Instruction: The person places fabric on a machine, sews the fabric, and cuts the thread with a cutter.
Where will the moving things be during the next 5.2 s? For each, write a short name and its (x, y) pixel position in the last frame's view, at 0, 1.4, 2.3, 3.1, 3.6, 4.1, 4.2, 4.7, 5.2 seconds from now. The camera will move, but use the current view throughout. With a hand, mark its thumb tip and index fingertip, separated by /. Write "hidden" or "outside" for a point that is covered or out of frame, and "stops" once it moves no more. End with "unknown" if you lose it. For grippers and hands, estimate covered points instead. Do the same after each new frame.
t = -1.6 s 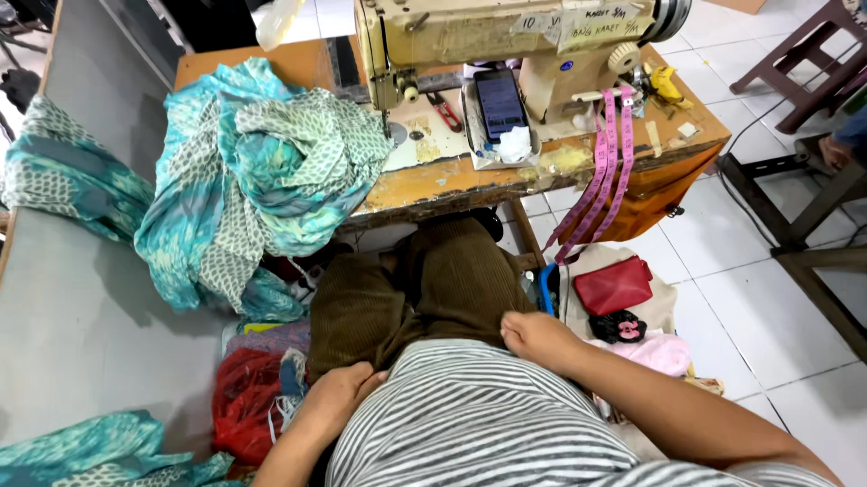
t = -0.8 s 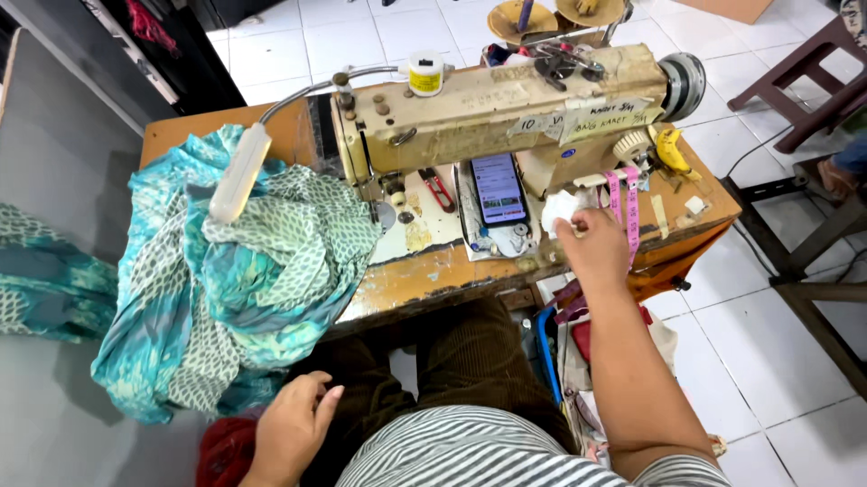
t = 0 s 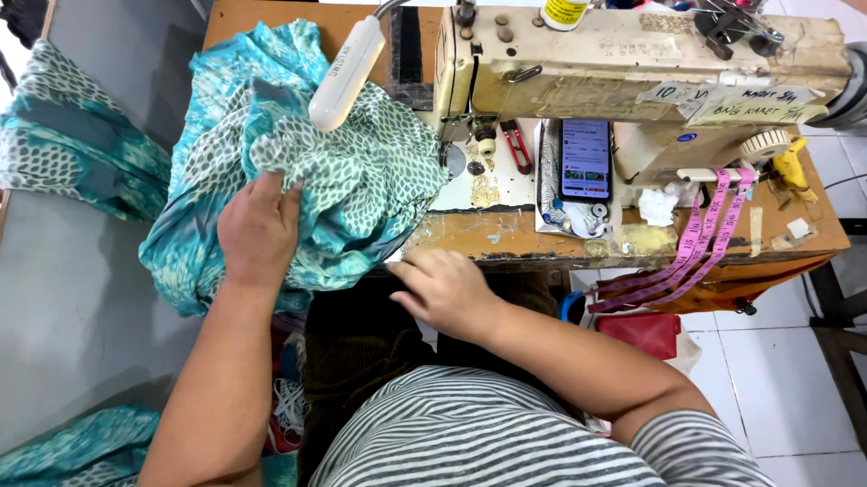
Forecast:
teal patterned fabric: (291, 169) (302, 182) (313, 207) (317, 212) (319, 189) stops
left hand: (298, 188)/(284, 181) (300, 179)/(293, 170) (352, 232)/(318, 206) (333, 226)/(293, 209) (445, 254)/(432, 233) (435, 246)/(423, 218) (430, 232)/(419, 225) (383, 182)/(389, 184) (421, 201)/(427, 165)
right hand: (393, 294)/(391, 265) (506, 333)/(493, 298) (496, 310)/(487, 303) (489, 314)/(481, 315) (483, 239)/(470, 224) (451, 223)/(453, 202) (439, 239)/(443, 211) (458, 244)/(467, 228) (448, 201)/(445, 189)

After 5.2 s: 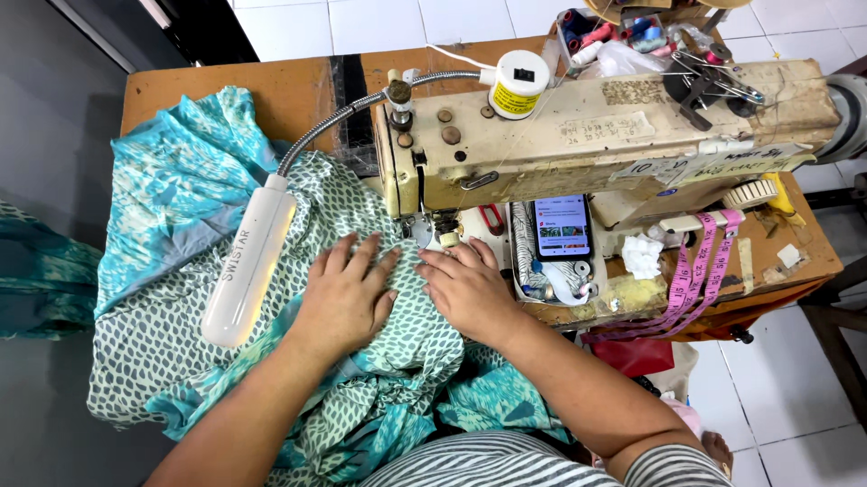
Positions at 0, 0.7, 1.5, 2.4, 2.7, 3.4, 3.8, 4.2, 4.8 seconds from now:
teal patterned fabric: (278, 291) (288, 283) (279, 287) (267, 319) (287, 314) (270, 276) (271, 263) (276, 261) (278, 261)
left hand: (394, 291)/(396, 249) (406, 274)/(407, 243) (363, 279)/(347, 251) (376, 344)/(372, 325) (311, 318)/(317, 306) (408, 324)/(399, 317) (400, 286)/(397, 260) (402, 282)/(406, 257) (388, 242)/(394, 226)
right hand: (424, 286)/(419, 269) (428, 259)/(421, 238) (442, 287)/(433, 263) (451, 442)/(446, 409) (492, 423)/(487, 375) (410, 297)/(405, 289) (412, 289)/(409, 285) (415, 286)/(411, 281) (408, 254)/(406, 251)

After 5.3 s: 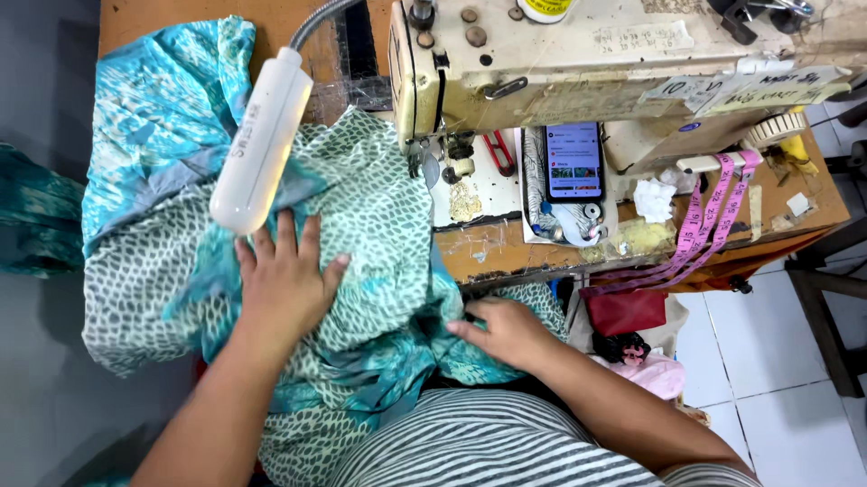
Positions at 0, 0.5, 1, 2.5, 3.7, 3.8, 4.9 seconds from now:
teal patterned fabric: (298, 250) (293, 308) (288, 320) (285, 351) (279, 353) (279, 351) (290, 320)
left hand: (343, 261)/(312, 217) (325, 336)/(297, 304) outside/(443, 473) (399, 421)/(410, 415) (408, 412)/(404, 402) (409, 415)/(406, 406) (434, 420)/(433, 393)
right hand: (449, 323)/(466, 316) (476, 386)/(476, 384) (464, 397)/(465, 391) (420, 420)/(402, 393) (418, 420)/(407, 385) (420, 417)/(408, 394) (473, 431)/(461, 406)

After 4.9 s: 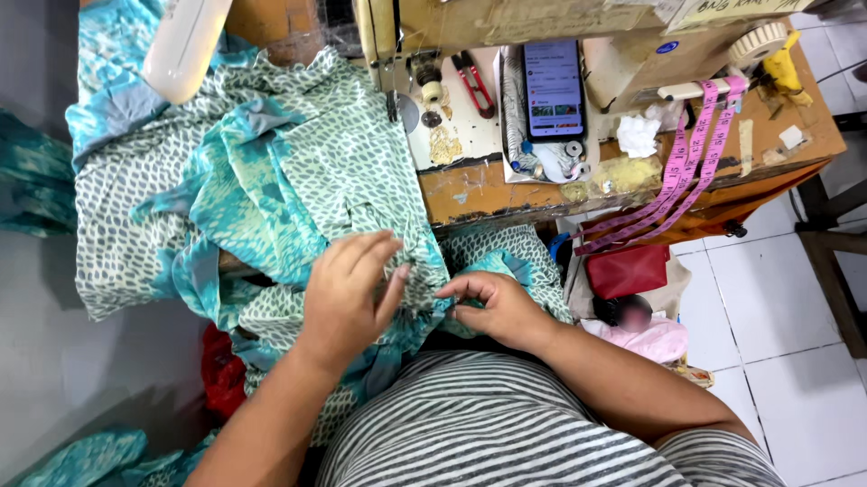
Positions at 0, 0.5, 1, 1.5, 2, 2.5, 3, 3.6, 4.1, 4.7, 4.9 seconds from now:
teal patterned fabric: (271, 210) (270, 177) (271, 167) (264, 164) (266, 161) (271, 162) (270, 160) (266, 149) (272, 154) stops
left hand: (406, 265)/(402, 242) (397, 194)/(399, 189) (405, 209)/(413, 178) (396, 195)/(407, 160) (399, 178)/(408, 152) (400, 200)/(401, 164) (401, 192)/(408, 158) (384, 163)/(404, 131) (413, 209)/(420, 184) (397, 209)/(407, 190) (397, 213)/(406, 196)
right hand: (454, 312)/(439, 290) (460, 292)/(456, 290) (452, 288)/(446, 275) (442, 259)/(434, 248) (433, 228)/(430, 222) (441, 220)/(434, 219) (425, 223)/(422, 221) (414, 213)/(408, 202) (418, 213)/(413, 205) (423, 171)/(409, 167) (425, 176)/(413, 172)

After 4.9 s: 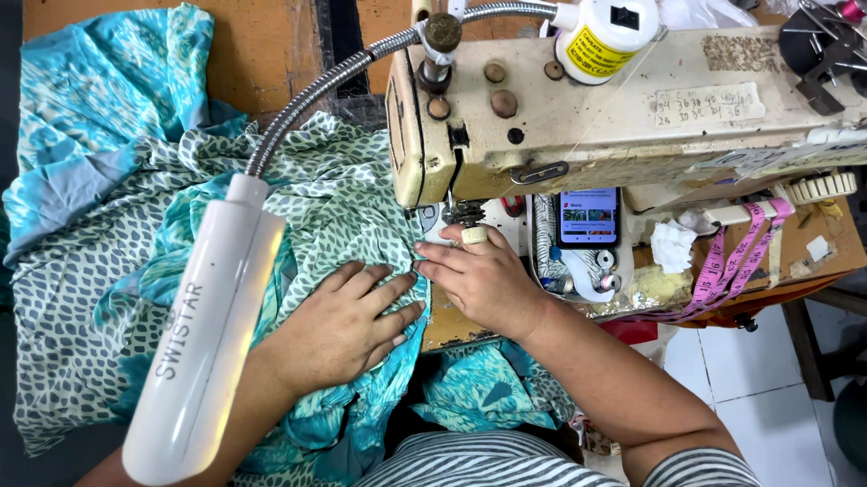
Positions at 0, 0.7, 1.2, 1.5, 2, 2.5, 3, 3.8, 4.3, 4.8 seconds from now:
teal patterned fabric: (257, 264) (256, 257) (255, 280) (271, 280) (253, 296) (266, 299) (253, 282) (248, 261) stops
left hand: (407, 337)/(416, 308) (402, 309)/(412, 280) (395, 297)/(405, 264) (346, 309)/(329, 259) (283, 252)/(287, 207) (273, 231)/(247, 204) (297, 206)/(295, 174) (380, 321)/(391, 290) (409, 321)/(421, 295) (406, 323)/(417, 302)
right hand: (437, 275)/(422, 267) (438, 261)/(416, 247) (443, 276)/(414, 250) (393, 444)/(418, 422) (469, 406)/(456, 409) (517, 358)/(489, 358) (446, 422)/(461, 417) (417, 351)/(421, 325) (420, 344)/(433, 327) (438, 281)/(432, 271)

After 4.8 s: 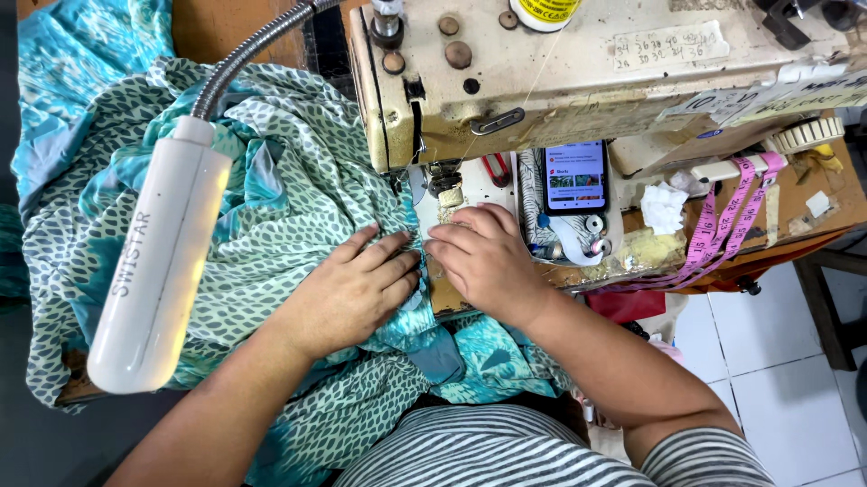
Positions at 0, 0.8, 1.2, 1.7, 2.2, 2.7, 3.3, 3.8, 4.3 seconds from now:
teal patterned fabric: (251, 237) (240, 233) (235, 238) (237, 234) (240, 231) (246, 246) (245, 271) (261, 288) (267, 299)
left hand: (406, 294)/(416, 275) (393, 302)/(405, 273) (392, 303)/(404, 272) (392, 282)/(401, 248) (390, 259)/(400, 225) (386, 264)/(394, 217) (231, 272)/(173, 239) (104, 357)/(91, 283) (216, 285)/(142, 242)
right hand: (435, 255)/(429, 246) (424, 253)/(418, 247) (423, 251)/(416, 244) (424, 233)/(413, 221) (430, 215)/(412, 197) (437, 228)/(421, 202) (427, 382)/(416, 377) (419, 385)/(404, 354) (447, 343)/(438, 330)

